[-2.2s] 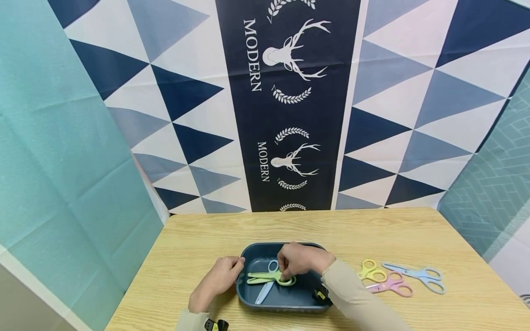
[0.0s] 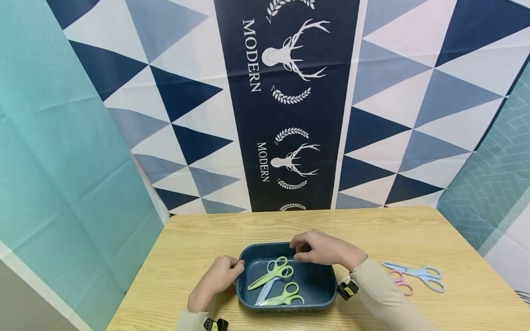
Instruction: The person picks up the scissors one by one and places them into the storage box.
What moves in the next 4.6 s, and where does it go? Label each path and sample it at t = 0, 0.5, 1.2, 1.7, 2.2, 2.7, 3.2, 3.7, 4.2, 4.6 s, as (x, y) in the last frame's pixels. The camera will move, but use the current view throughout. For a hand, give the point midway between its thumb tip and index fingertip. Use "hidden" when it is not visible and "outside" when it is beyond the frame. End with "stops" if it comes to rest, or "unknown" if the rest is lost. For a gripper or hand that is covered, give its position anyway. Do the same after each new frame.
right hand: (301, 254) (309, 247) (316, 243) (325, 241) (332, 235) (344, 236) (352, 238) (360, 240) (370, 240) (378, 244)

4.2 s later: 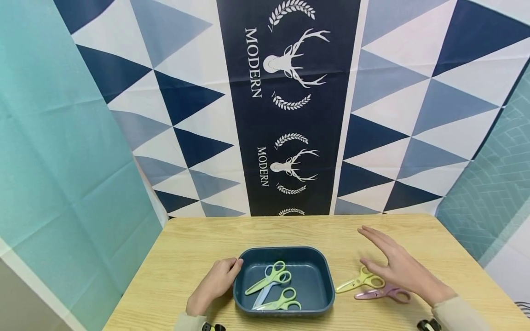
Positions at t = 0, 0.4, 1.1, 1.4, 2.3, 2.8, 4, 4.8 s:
light blue scissors: (416, 274) (416, 274) (416, 274) (416, 274) (416, 274) (416, 274) (411, 269) (406, 267)
right hand: (368, 245) (376, 249) (394, 255) (403, 260) (421, 269) (431, 278) (432, 282) (434, 284)

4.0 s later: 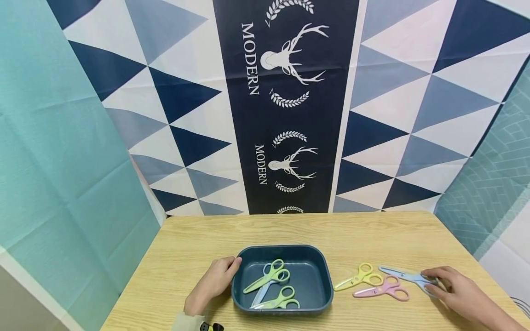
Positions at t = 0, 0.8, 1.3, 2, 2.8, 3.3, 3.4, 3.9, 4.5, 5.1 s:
light blue scissors: (412, 278) (411, 277) (411, 279) (414, 279) (409, 277) (406, 277) (404, 275) (396, 268) (387, 262) (381, 256)
right hand: (430, 280) (432, 282) (433, 282) (434, 280) (427, 279) (424, 278) (422, 277) (415, 270) (405, 264) (397, 257)

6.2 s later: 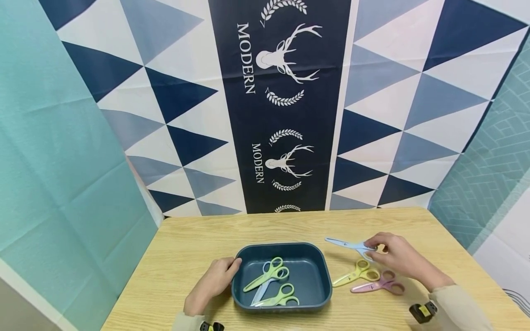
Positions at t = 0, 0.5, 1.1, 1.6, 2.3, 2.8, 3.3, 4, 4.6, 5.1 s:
light blue scissors: (356, 246) (345, 243) (325, 238) (320, 236) (310, 236) (304, 239) (298, 242) (294, 243) (290, 245) (285, 248)
right hand: (373, 250) (363, 245) (343, 241) (337, 239) (328, 239) (321, 241) (315, 243) (311, 242) (309, 243) (303, 246)

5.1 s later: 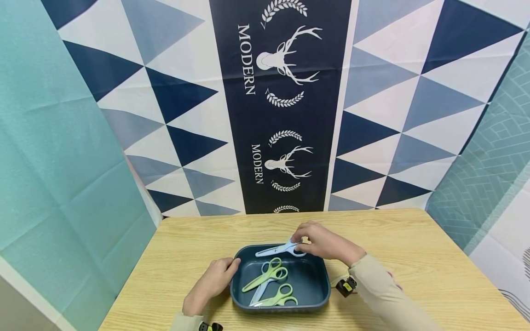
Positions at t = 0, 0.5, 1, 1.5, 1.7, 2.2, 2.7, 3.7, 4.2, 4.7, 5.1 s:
light blue scissors: (284, 248) (280, 253) (276, 259) (272, 266) (271, 268) (269, 271) (268, 277) (269, 283) stops
right hand: (302, 246) (297, 249) (292, 254) (288, 259) (287, 262) (285, 265) (283, 269) (286, 276) (286, 274) (286, 269) (285, 264)

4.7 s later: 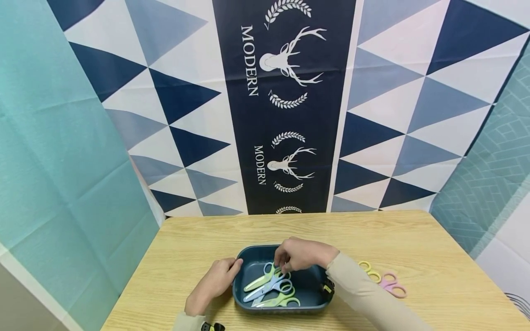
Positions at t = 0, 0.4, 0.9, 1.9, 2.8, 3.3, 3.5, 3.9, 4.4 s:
right hand: (288, 270) (288, 266) (287, 261) (300, 256) (315, 256) (327, 252) (331, 252) (341, 248) (351, 246)

